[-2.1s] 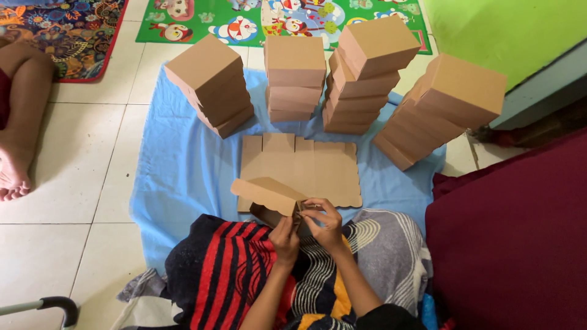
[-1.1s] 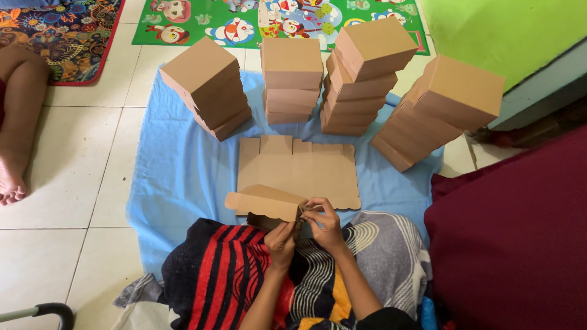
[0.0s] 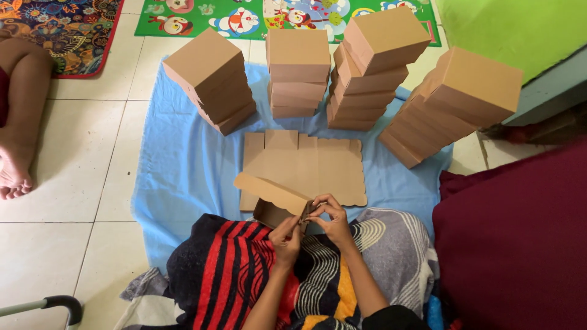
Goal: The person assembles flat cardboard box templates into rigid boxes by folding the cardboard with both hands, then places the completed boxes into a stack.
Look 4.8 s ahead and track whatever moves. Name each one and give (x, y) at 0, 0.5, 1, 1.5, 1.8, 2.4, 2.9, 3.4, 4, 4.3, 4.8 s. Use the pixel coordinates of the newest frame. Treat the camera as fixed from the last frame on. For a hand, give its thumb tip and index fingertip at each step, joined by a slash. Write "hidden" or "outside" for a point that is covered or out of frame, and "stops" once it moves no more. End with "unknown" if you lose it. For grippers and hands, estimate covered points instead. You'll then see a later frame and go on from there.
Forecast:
brown cardboard box: (277, 203) (278, 204) (294, 207) (300, 207) (311, 208) stops
left hand: (300, 223)/(302, 217) (304, 228)/(308, 218) (271, 206)/(251, 180) (274, 197)/(275, 199) (283, 203)/(286, 207) (282, 201)/(294, 199) (292, 203)/(296, 206) (290, 205)/(295, 207) (293, 206)/(297, 209) (296, 209)/(299, 211) (299, 210)/(296, 200)
right hand: (307, 217)/(311, 216) (304, 218)/(313, 217) (328, 200)/(337, 210) (311, 220)/(315, 216) (293, 208)/(299, 209) (312, 214)/(313, 214) (308, 206)/(306, 207) (306, 209)/(302, 210) (307, 210)/(306, 213) stops

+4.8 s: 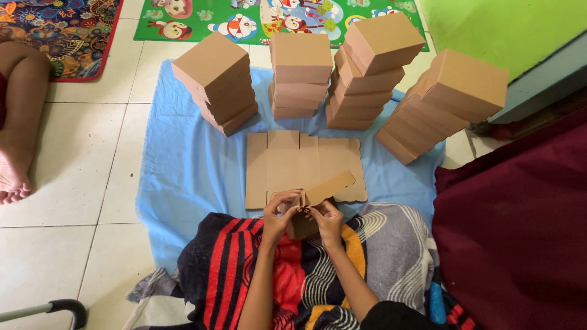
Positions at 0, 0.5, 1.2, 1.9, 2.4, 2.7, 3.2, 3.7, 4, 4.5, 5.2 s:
brown cardboard box: (316, 202) (317, 202) (314, 204) (307, 195) (302, 191) (301, 194) (301, 198) stops
left hand: (302, 205)/(299, 195) (302, 205)/(298, 191) (302, 209)/(295, 191) (278, 197)/(283, 186) (277, 211)/(287, 191) (294, 222)/(288, 193) (282, 205)/(274, 198) (285, 207)/(271, 202) (286, 205)/(271, 201) (288, 206)/(264, 202) (286, 207)/(265, 203)
right hand: (308, 207)/(310, 207) (305, 212)/(309, 206) (305, 217)/(312, 203) (338, 192)/(327, 181) (331, 207)/(329, 185) (333, 195)/(333, 190) (323, 199)/(326, 199) (327, 196)/(328, 197) (332, 193)/(331, 196) stops

